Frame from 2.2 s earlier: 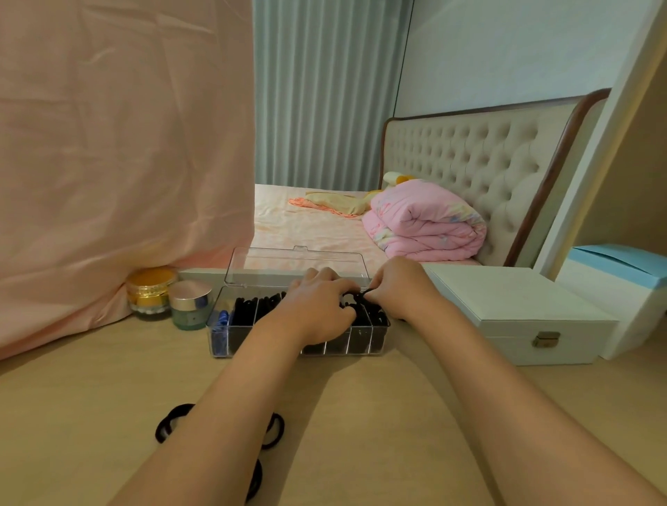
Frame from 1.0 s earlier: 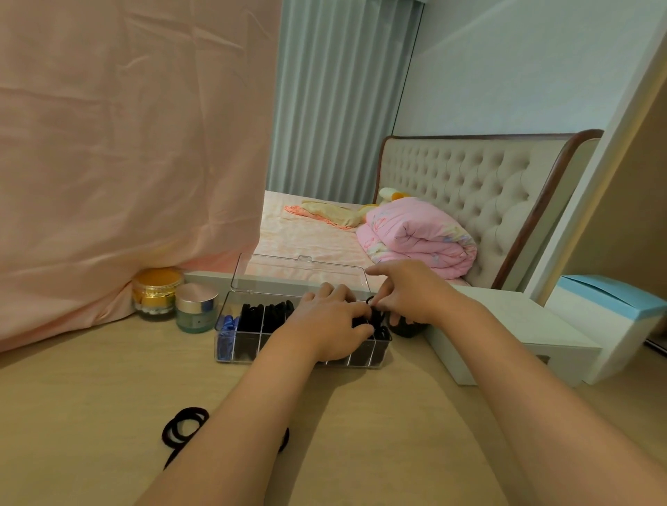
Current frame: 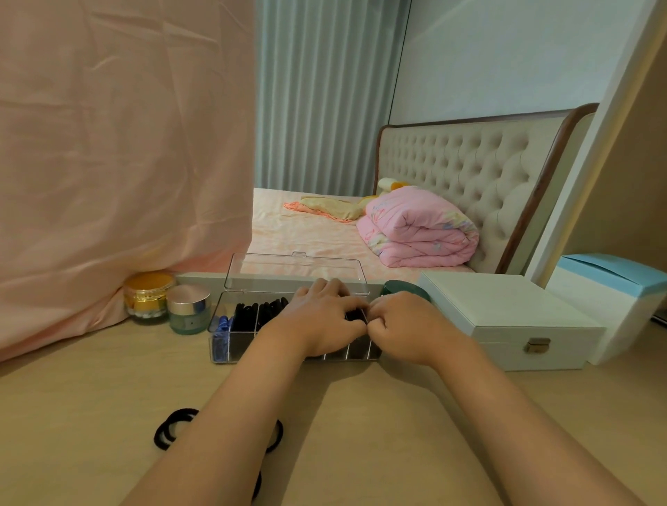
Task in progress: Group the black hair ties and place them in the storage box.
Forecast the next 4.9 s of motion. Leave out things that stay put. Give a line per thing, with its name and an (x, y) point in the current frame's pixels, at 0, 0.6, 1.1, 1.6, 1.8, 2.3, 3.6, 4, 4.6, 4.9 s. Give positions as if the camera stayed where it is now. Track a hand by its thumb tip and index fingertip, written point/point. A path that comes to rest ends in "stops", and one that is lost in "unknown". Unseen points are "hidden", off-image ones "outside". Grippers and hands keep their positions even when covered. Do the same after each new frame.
bunch of black hair ties: (175, 429) (175, 429) (175, 429) (175, 429) (179, 458) (178, 452) (152, 483) (152, 444) (200, 469) (192, 469)
bunch of black hair ties: (274, 435) (274, 435) (274, 435) (258, 438) (280, 441) (275, 437) (230, 435) (253, 425) (259, 434) (267, 439)
left hand: (366, 318)/(375, 297) (372, 324)/(373, 291) (307, 319)/(319, 293) (191, 433)/(237, 394) (162, 416)/(212, 386) (177, 412)/(200, 401) (168, 462)/(190, 443) (173, 420)/(175, 426) (207, 443)/(236, 412) (189, 444)/(214, 417)
right hand: (375, 322)/(379, 340) (383, 326)/(369, 336) (352, 287)/(334, 295) (265, 420)/(246, 397) (283, 411)/(258, 398) (270, 411)/(264, 415) (229, 423)/(210, 413) (258, 409)/(244, 398) (265, 416)/(242, 396) (271, 426)/(260, 426)

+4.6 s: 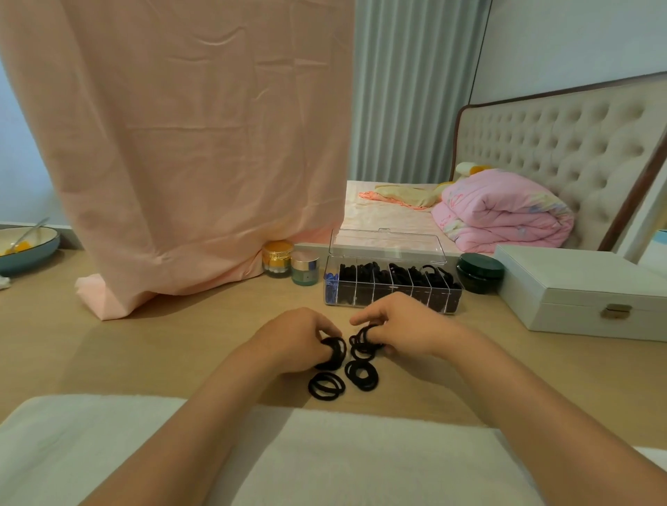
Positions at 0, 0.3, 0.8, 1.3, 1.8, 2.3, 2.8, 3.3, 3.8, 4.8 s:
bunch of black hair ties: (331, 353) (326, 352) (322, 337) (347, 324) (347, 326) (378, 279) (383, 250) (374, 270) stops
bunch of black hair ties: (365, 342) (369, 348) (377, 352) (354, 323) (351, 325) (381, 280) (383, 250) (375, 270) stops
left hand: (331, 344)/(346, 330) (320, 343)/(332, 332) (330, 329)/(329, 321) (347, 318)/(355, 319) (350, 323)/(355, 311) (384, 275)/(375, 269) (366, 262)/(373, 257) (367, 265)/(372, 250) (368, 261)/(378, 252) (361, 267)/(375, 267)
right hand: (367, 334)/(350, 322) (370, 343)/(362, 344) (376, 349)/(369, 351) (356, 321)/(345, 315) (349, 325)/(340, 307) (383, 285)/(380, 275) (388, 251)/(391, 246) (381, 268)/(389, 272) (392, 264)/(377, 271) (387, 277)/(367, 262)

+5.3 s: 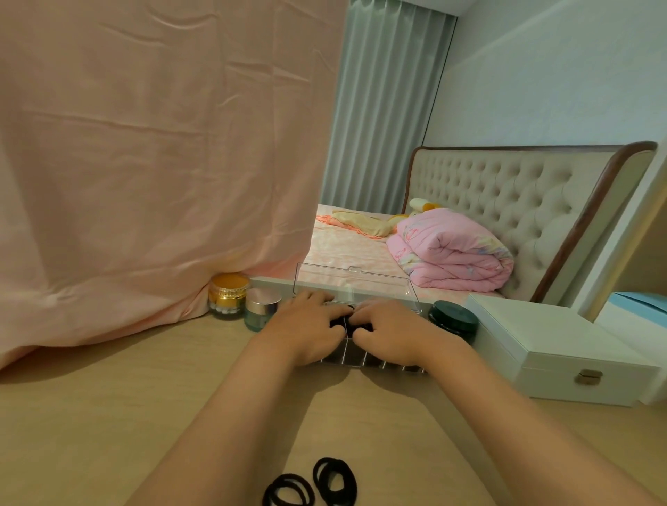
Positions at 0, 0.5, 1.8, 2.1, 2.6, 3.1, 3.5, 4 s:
bunch of black hair ties: (347, 323) (365, 325) (359, 323) (359, 323) (359, 323) (359, 323) (359, 323) hidden
bunch of black hair ties: (347, 323) (365, 325) hidden hidden hidden hidden hidden hidden
pair of black hair ties: (288, 492) (288, 492) (288, 492) (288, 492) (289, 484) (311, 434) (338, 410) (392, 326)
small stack of black hair ties: (335, 482) (335, 482) (335, 482) (335, 482) (341, 474) (327, 412) (343, 410) (396, 328)
left hand: (341, 323)/(355, 299) (362, 322)/(366, 328) (342, 357)/(355, 365) (314, 475)/(320, 476) (303, 468)/(303, 468) (329, 420)/(334, 413) (339, 401)/(353, 392) (396, 320)/(399, 304)
right hand: (355, 331)/(356, 348) (376, 330)/(357, 330) (374, 355)/(349, 354) (339, 457)/(314, 440) (338, 460)/(333, 453) (329, 406)/(324, 394) (341, 392)/(334, 391) (400, 326)/(396, 320)

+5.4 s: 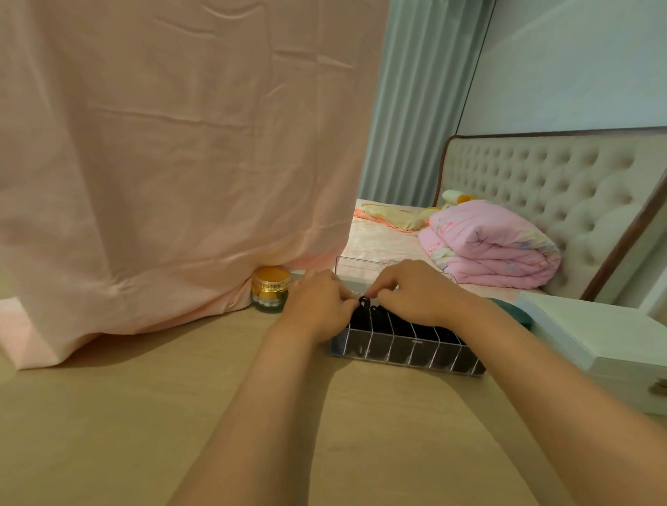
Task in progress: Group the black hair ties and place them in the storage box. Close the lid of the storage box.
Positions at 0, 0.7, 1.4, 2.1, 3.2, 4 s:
left hand: (357, 293)/(360, 298) (360, 295)/(369, 287) (368, 308)/(365, 312) (347, 294)/(359, 284) (347, 294)/(361, 282) (341, 295)/(355, 285)
right hand: (381, 293)/(362, 295) (395, 291)/(371, 287) (396, 311)/(388, 328) (357, 311)/(360, 338) (361, 314)/(363, 334) (366, 321)/(372, 340)

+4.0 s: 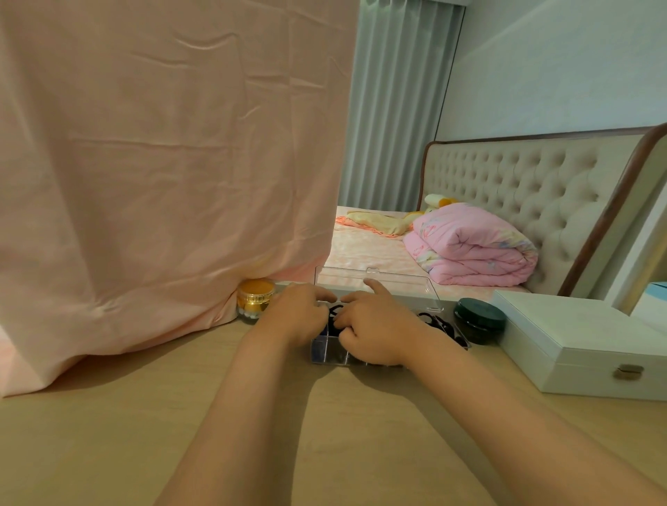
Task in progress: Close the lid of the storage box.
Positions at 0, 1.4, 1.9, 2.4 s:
clear plastic storage box with hinged lid: (386, 334) (410, 326) (410, 337) (403, 329)
left hand: (323, 303)/(337, 293) (333, 258)/(332, 243) (334, 317)/(342, 295) (338, 328)/(341, 292)
right hand: (348, 328)/(354, 345) (456, 273)/(448, 262) (453, 334)/(442, 314) (440, 346)/(434, 304)

